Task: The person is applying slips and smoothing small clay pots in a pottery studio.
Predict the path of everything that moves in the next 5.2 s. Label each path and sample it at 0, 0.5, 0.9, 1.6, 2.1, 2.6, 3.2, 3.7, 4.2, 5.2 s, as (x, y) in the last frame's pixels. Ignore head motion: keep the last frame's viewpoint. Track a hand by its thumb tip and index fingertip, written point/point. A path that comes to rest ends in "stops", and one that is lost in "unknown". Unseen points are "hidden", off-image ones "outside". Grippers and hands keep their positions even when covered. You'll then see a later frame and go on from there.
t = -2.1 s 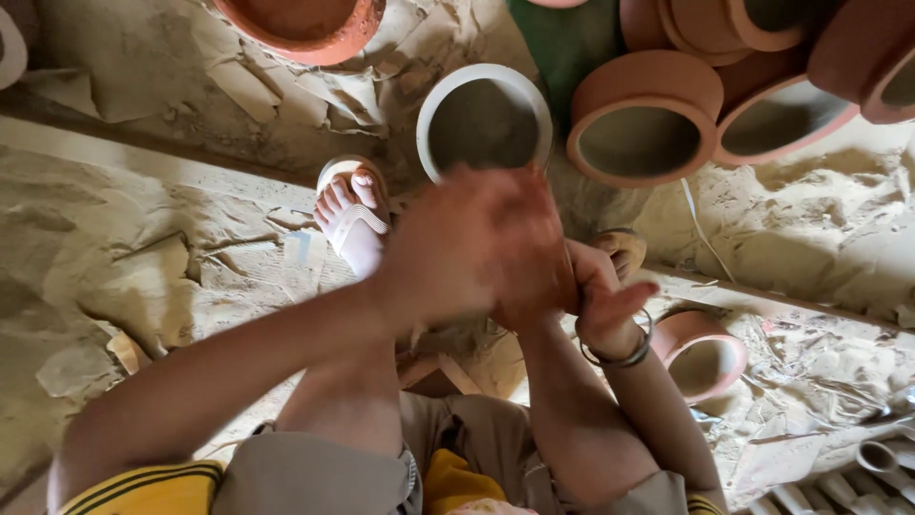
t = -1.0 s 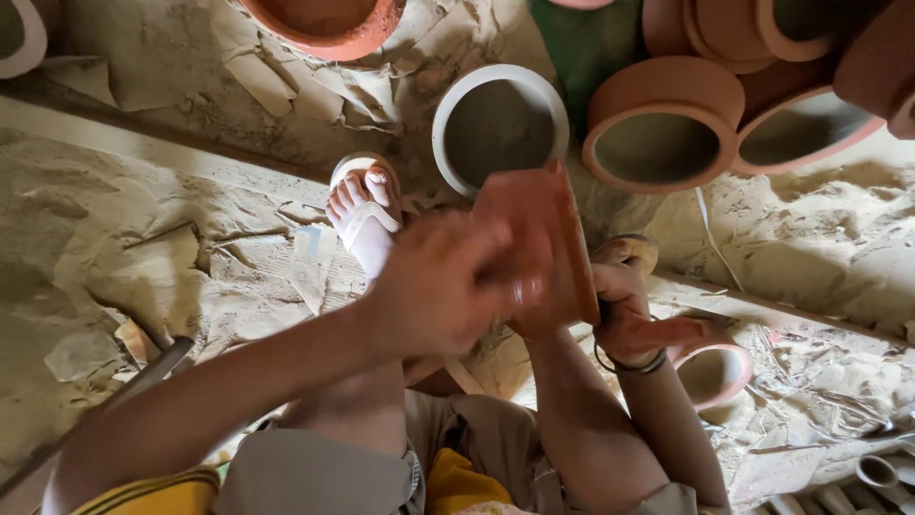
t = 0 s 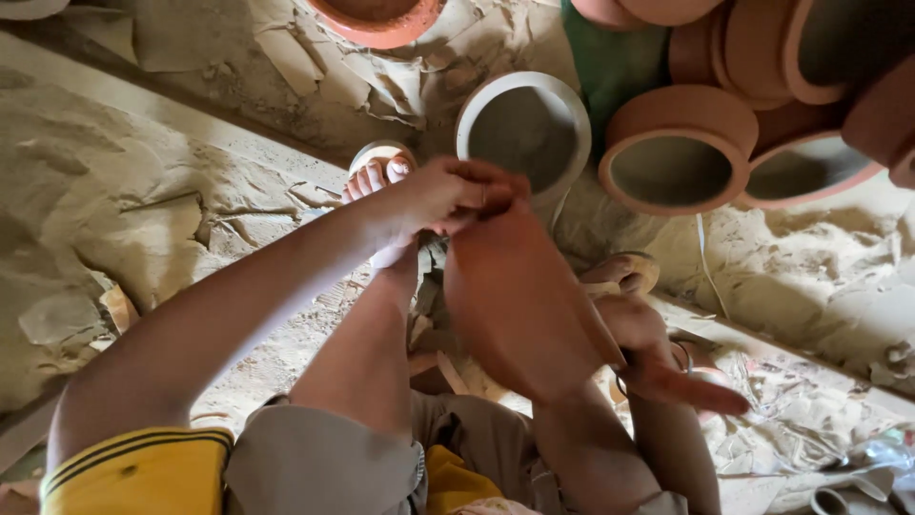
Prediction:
clay pot coated in red slip: (526, 298) (575, 139) (563, 142) (547, 143) (547, 143) (547, 143) (547, 143) (547, 143) (541, 178) hidden
red slip-soaked sponge: (486, 197) (418, 129) (407, 144) (602, 108) (506, 236) (560, 210) (580, 100) (506, 256) (413, 187) (373, 186)
left hand: (507, 193)/(521, 193) (433, 121)/(437, 112) (422, 135)/(434, 132) (571, 120)/(606, 111) (507, 238)/(526, 218) (546, 225)/(563, 213) (571, 138)/(581, 117) (506, 269)/(523, 243) (431, 202)/(441, 182) (381, 191)/(387, 172)
right hand: (673, 341)/(574, 320) (547, 212)/(569, 205) (507, 227)/(521, 209) (573, 214)/(594, 176) (583, 218)/(603, 173) (646, 230)/(669, 193) (628, 244)/(648, 207) (623, 230)/(642, 183) (512, 214)/(509, 171) unknown

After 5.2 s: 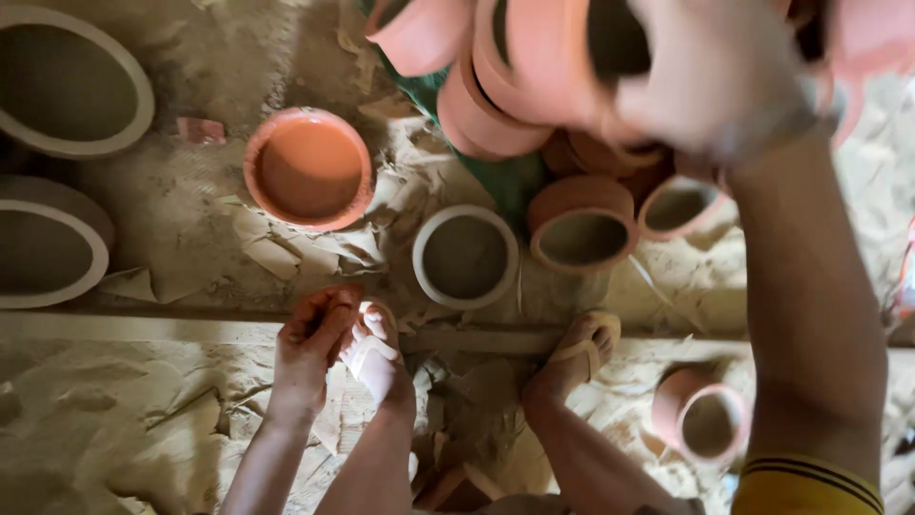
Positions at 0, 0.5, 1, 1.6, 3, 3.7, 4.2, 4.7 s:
grey clay pot, partly slip-coated: hidden outside outside hidden (45, 184) (526, 315) hidden hidden
red slip-soaked sponge: (335, 309) (314, 328) (339, 314) (270, 279) (22, 230) (404, 310) (403, 307) (383, 320)
left hand: (342, 310)/(343, 295) (327, 330)/(331, 310) (348, 314)/(352, 297) (281, 293)/(276, 272) (141, 255)/(111, 257) (401, 341)/(406, 334) (398, 327)/(412, 308) (386, 343)/(397, 328)

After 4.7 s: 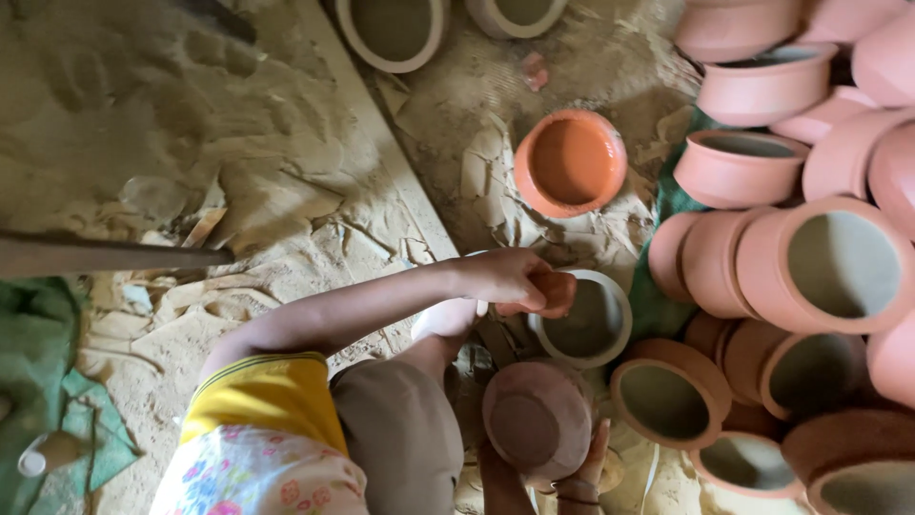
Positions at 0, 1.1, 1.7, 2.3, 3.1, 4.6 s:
red slip-soaked sponge: (548, 293) hidden (564, 286) (557, 314) (574, 256) (533, 149)
left hand: (535, 307)/(545, 307) (549, 311)/(548, 305) (566, 316)/(571, 295) (553, 342)/(567, 322) (578, 268)/(584, 263) (533, 159)/(543, 136)

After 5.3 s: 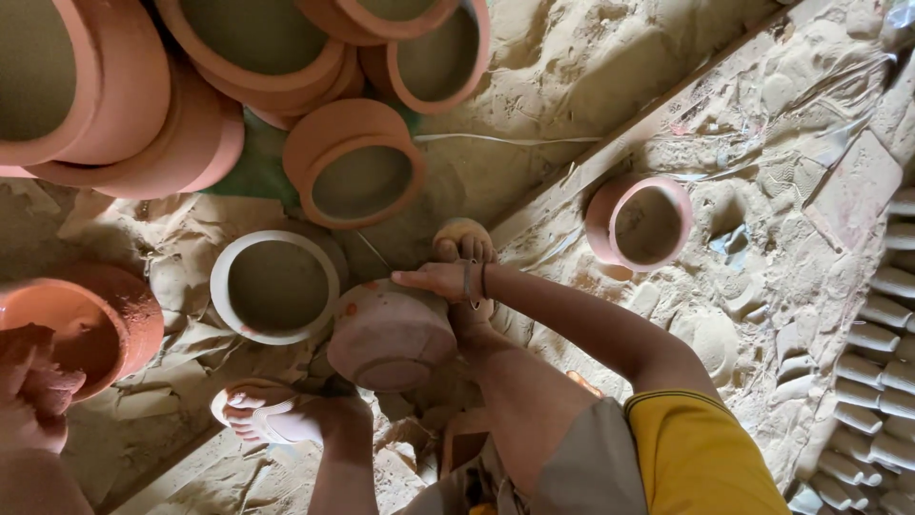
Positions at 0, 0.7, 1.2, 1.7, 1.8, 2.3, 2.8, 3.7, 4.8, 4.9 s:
grey clay pot, partly slip-coated: (392, 336) (389, 332) (391, 333) (395, 328) (396, 330) (399, 329) (402, 331) (331, 300) (357, 248) (357, 264)
red slip-soaked sponge: (46, 375) (31, 367) (15, 359) (12, 355) (16, 354) (44, 400) outside (130, 390) (261, 379) (294, 374)
left hand: (43, 366)/(56, 358) (269, 373)/(222, 394) (309, 359)/(215, 389) (327, 371)/(229, 388) (325, 370)/(230, 388) (321, 369)/(238, 389) outside (73, 406)/(149, 389) (282, 400)/(268, 381) (300, 400)/(288, 374)
right hand: (395, 276)/(422, 304) (393, 271)/(416, 291) (393, 273)/(420, 303) (396, 270)/(413, 296) (398, 270)/(414, 296) (405, 268)/(416, 294) (411, 269)/(404, 291) (428, 198)/(364, 300) (400, 231)/(393, 218) (399, 201)/(367, 220)

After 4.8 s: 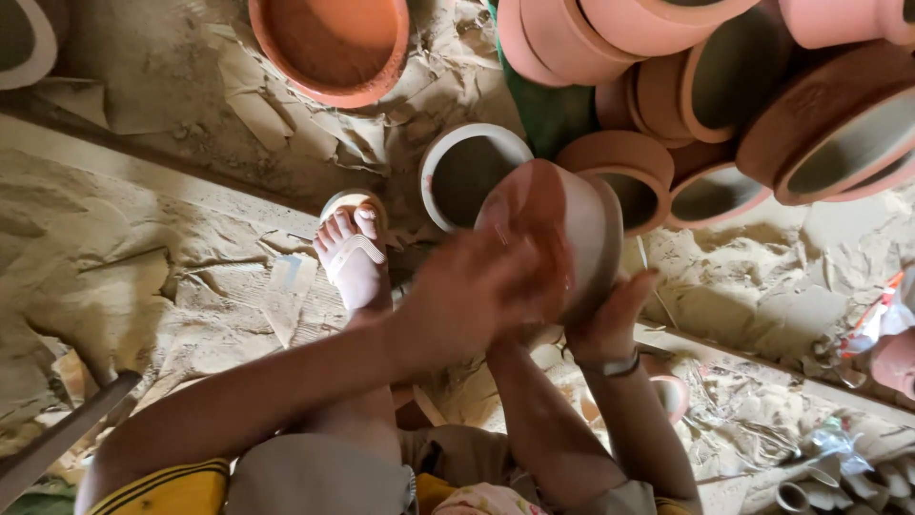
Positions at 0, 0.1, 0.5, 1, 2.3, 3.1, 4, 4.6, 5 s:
grey clay pot, partly slip-coated: (552, 240) (551, 252) (553, 247) (569, 245) (544, 238) (539, 250) (549, 245) (591, 273) (542, 272)
red slip-soaked sponge: (532, 272) (551, 295) (463, 207) (449, 206) (476, 188) (527, 289) (514, 287) (550, 314) (528, 327)
left hand: (513, 294)/(547, 283) (516, 307)/(557, 293) (484, 239)/(515, 206) (463, 193)/(479, 171) (475, 214)/(498, 193) (500, 311)/(543, 290) (492, 310)/(537, 298) (518, 324)/(561, 310) (509, 326)/(542, 314)
right hand: (623, 280)/(581, 251) (663, 274)/(582, 237) (668, 307)/(596, 248) (677, 316)/(588, 244) (650, 264)/(583, 211) (647, 312)/(590, 248) (570, 320)/(524, 271) (563, 273)/(512, 228) (616, 313)/(575, 272)

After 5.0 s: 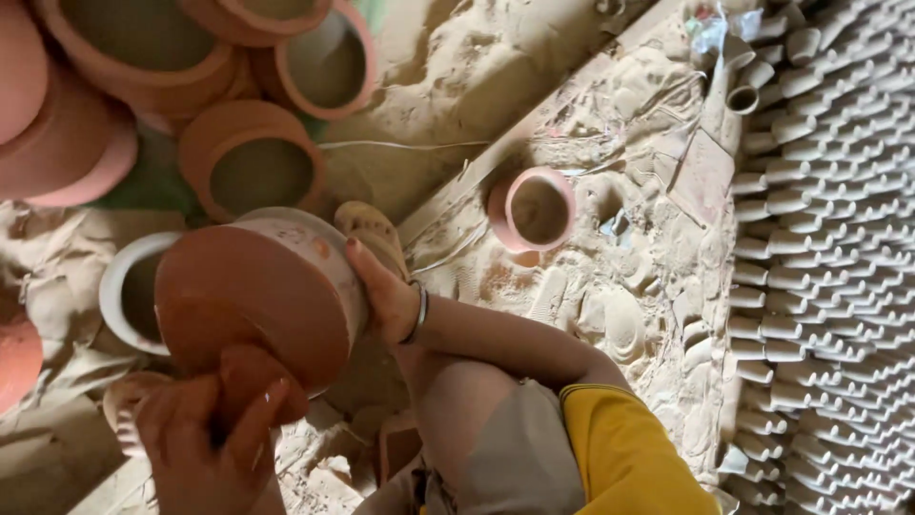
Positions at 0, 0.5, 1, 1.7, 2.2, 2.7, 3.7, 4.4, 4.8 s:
grey clay pot, partly slip-coated: (260, 303) (258, 303) (264, 316) (302, 295) (290, 291) (302, 286) (245, 380) (241, 351) (250, 357)
red slip-soaked sponge: (254, 383) (238, 366) (216, 385) (140, 408) (204, 373) (247, 403) (142, 365) (223, 399) (229, 407)
left hand: (243, 402)/(238, 369) (236, 373)/(240, 370) (225, 419)/(229, 391) (150, 436)/(122, 385) (220, 398)/(218, 353) (272, 405)/(243, 375) (174, 368)/(176, 345) (237, 427)/(234, 396) (239, 434)/(228, 400)
right hand: (350, 240)/(296, 256) (326, 294)/(325, 307) (350, 290)/(313, 299) (382, 238)/(312, 241) (374, 243)/(316, 229) (377, 241)/(319, 245) (317, 346)/(272, 372) (312, 297)/(281, 349) (317, 306)/(302, 351)

